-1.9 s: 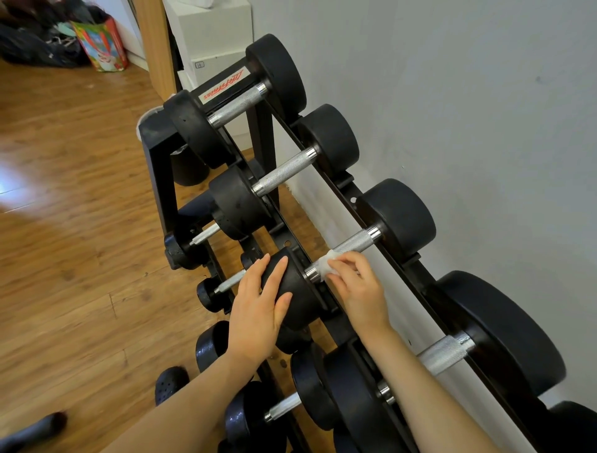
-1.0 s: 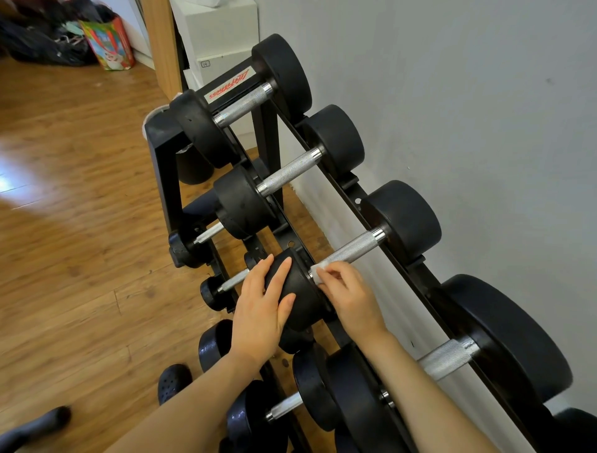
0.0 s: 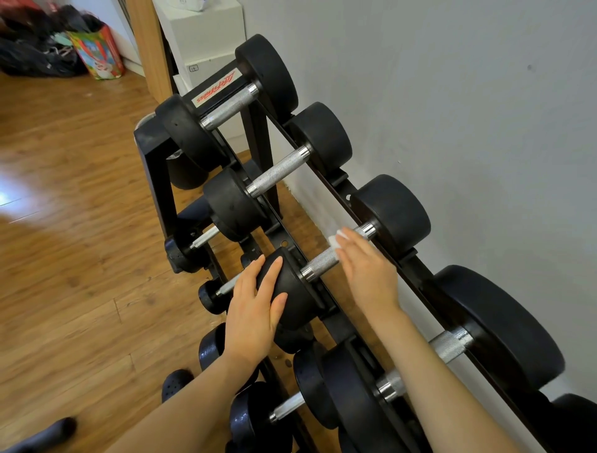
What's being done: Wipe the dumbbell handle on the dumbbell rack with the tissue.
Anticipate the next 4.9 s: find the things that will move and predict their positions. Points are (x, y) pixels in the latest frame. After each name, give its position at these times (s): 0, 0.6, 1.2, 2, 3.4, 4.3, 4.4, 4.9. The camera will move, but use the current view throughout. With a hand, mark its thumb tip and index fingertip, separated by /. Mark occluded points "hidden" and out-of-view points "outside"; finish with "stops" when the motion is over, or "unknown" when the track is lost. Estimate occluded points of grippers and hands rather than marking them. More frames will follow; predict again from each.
small white tissue: (335, 243) (331, 249) (377, 300) (439, 384) (432, 332) (425, 342) (415, 347) (443, 350)
left hand: (280, 291)/(273, 260) (282, 289)/(274, 259) (317, 328)/(312, 290) (388, 385)/(368, 347) (380, 394)/(376, 372) (388, 404)/(363, 357) (390, 405)/(361, 354) (389, 408)/(365, 363)
right hand: (336, 254)/(338, 236) (332, 263)/(333, 245) (373, 328)/(384, 301) (438, 408)/(447, 376) (424, 366)/(432, 336) (418, 372)/(426, 342) (416, 376)/(420, 346) (439, 375)/(439, 340)

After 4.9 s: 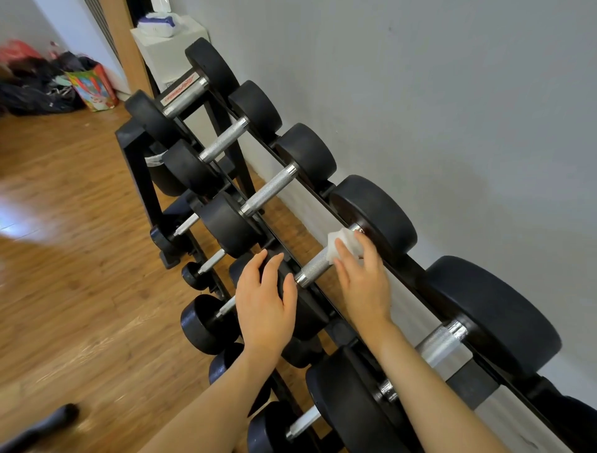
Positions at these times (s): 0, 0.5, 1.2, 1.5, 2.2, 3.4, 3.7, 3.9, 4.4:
right hand: (338, 260)/(341, 238) (340, 252)/(349, 232) (343, 254)/(349, 239) (343, 241)/(348, 235) (349, 242)/(355, 236) (352, 242)/(357, 233) (340, 253)/(348, 244) (347, 247)/(353, 237) (336, 245)/(339, 236)

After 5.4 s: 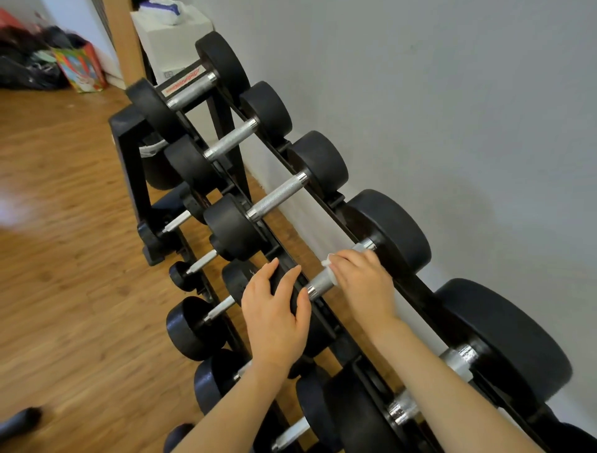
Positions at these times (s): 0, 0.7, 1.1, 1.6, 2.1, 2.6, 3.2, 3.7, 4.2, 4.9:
small white tissue: (329, 268) (324, 277) (327, 276) (338, 270) (347, 269) (340, 274) (333, 283) (330, 282) (317, 286) (309, 285)
left hand: (300, 287)/(294, 269) (300, 288)/(295, 269) (299, 286)/(294, 269) (299, 286)/(296, 270) (300, 285)/(295, 268) (298, 285)/(293, 269) (298, 285)/(294, 268) (300, 286)/(295, 268) (300, 285)/(295, 267) (299, 303)/(294, 272)
right hand: (337, 283)/(333, 260) (332, 273)/(328, 264) (336, 283)/(330, 265) (339, 280)/(339, 264) (349, 277)/(348, 263) (345, 282)/(345, 268) (336, 283)/(338, 271) (331, 284)/(331, 273) (315, 289)/(315, 284) (320, 286)/(314, 272)

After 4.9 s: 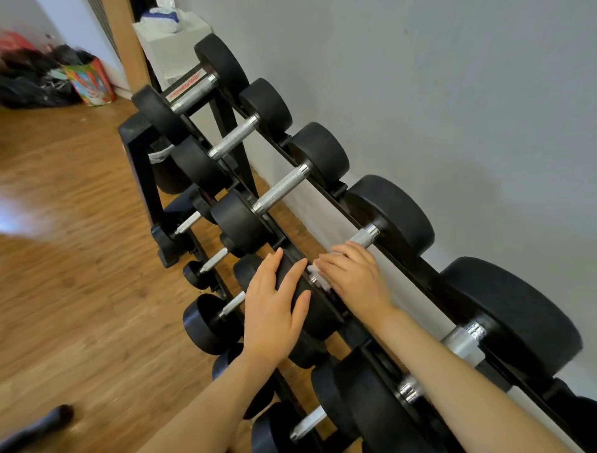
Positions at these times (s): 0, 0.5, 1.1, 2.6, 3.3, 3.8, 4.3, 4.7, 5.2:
small white tissue: (315, 272) (315, 273) (314, 272) (325, 267) (330, 266) (390, 304) (492, 386) (463, 345) (462, 339)
left hand: (305, 288)/(299, 259) (302, 296)/(296, 261) (302, 293)/(296, 262) (303, 293)/(296, 262) (302, 294)/(294, 260) (341, 317)/(330, 281) (415, 384)/(405, 353) (411, 385)/(399, 359) (406, 384)/(400, 367)
right hand: (326, 273)/(319, 259) (321, 270)/(314, 261) (316, 265)/(314, 265) (333, 274)/(328, 257) (342, 273)/(337, 256) (392, 324)/(397, 298) (486, 406)/(504, 381) (461, 362)/(473, 341) (468, 356)/(467, 335)

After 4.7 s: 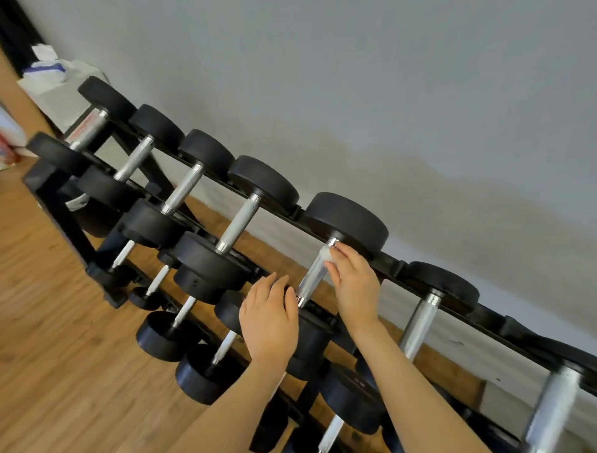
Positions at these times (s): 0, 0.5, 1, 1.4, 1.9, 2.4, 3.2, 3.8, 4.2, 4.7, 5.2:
right hand: (327, 266)/(332, 250) (330, 260)/(333, 249) (335, 258)/(335, 251) (331, 257)/(333, 247) (325, 260)/(328, 252) (336, 252)/(336, 244) (327, 253)/(330, 247) (326, 261)/(328, 247) (322, 269)/(318, 253) (323, 271)/(320, 249) (328, 279)/(324, 247)

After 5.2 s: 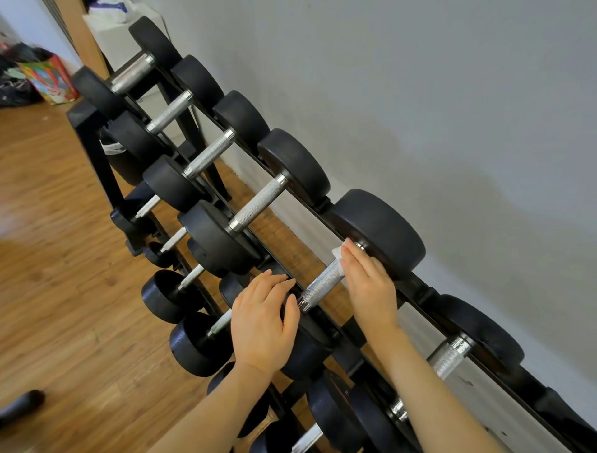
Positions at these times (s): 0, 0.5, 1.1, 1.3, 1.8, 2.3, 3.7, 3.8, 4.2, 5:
small white tissue: (339, 255) (339, 256) (341, 256) (342, 255) (323, 271) (342, 257) (341, 267) (341, 268) (343, 263) (341, 276)
right hand: (341, 287)/(345, 251) (345, 284)/(344, 252) (340, 281)/(338, 255) (344, 282)/(344, 254) (324, 295)/(318, 272) (337, 281)/(338, 256) unknown

